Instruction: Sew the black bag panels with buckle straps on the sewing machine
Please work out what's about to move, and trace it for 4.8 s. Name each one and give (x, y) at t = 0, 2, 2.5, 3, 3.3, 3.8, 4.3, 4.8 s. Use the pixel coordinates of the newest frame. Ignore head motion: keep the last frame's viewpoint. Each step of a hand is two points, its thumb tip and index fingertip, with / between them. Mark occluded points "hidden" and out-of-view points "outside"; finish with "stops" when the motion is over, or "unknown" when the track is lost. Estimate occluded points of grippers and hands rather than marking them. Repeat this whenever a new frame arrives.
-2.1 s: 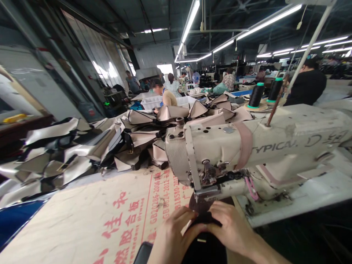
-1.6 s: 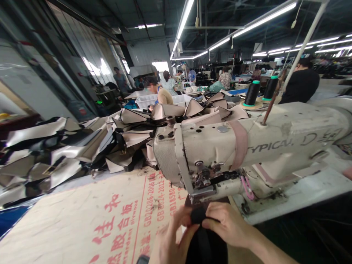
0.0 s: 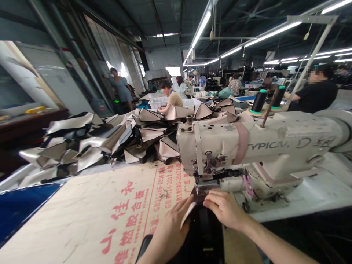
black and beige bag panel with buckle strap: (201, 235) (156, 195) (160, 201) (163, 198) (161, 198) (159, 197) (157, 196) (157, 193)
left hand: (188, 221)/(196, 199) (197, 190)/(188, 195) (195, 185)/(193, 189) (189, 187)/(192, 198) (190, 184)/(192, 196) (191, 184)/(192, 194) (190, 183)/(191, 189) (190, 181)/(191, 192)
right hand: (205, 202)/(207, 209) (200, 184)/(192, 194) (200, 184)/(193, 194) (199, 184)/(192, 194) (199, 182)/(191, 190) (198, 186)/(195, 198) unknown

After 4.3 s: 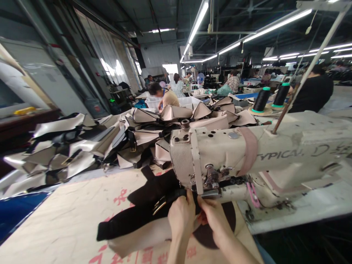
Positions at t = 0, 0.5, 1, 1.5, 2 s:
black and beige bag panel with buckle strap: (151, 211) (152, 209) (152, 212) (154, 199) (155, 192)

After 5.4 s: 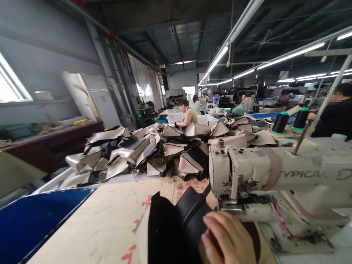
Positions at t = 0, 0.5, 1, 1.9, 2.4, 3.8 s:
black and beige bag panel with buckle strap: (176, 227) outside outside (240, 261) outside (238, 249)
right hand: (203, 237)/(200, 218) outside/(154, 251) unknown

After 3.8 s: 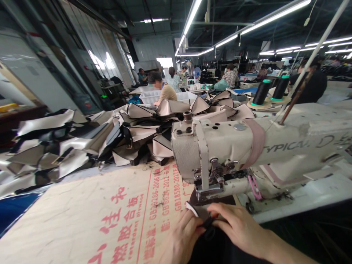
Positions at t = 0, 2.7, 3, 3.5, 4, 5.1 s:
black and beige bag panel with buckle strap: (212, 243) (164, 230) (165, 224) (163, 229) (163, 234) (168, 239)
right hand: (215, 224)/(209, 219) (200, 195)/(192, 200) (199, 193)/(192, 197) (200, 193)/(194, 201) (201, 190)/(194, 204) (307, 195)/(310, 179)

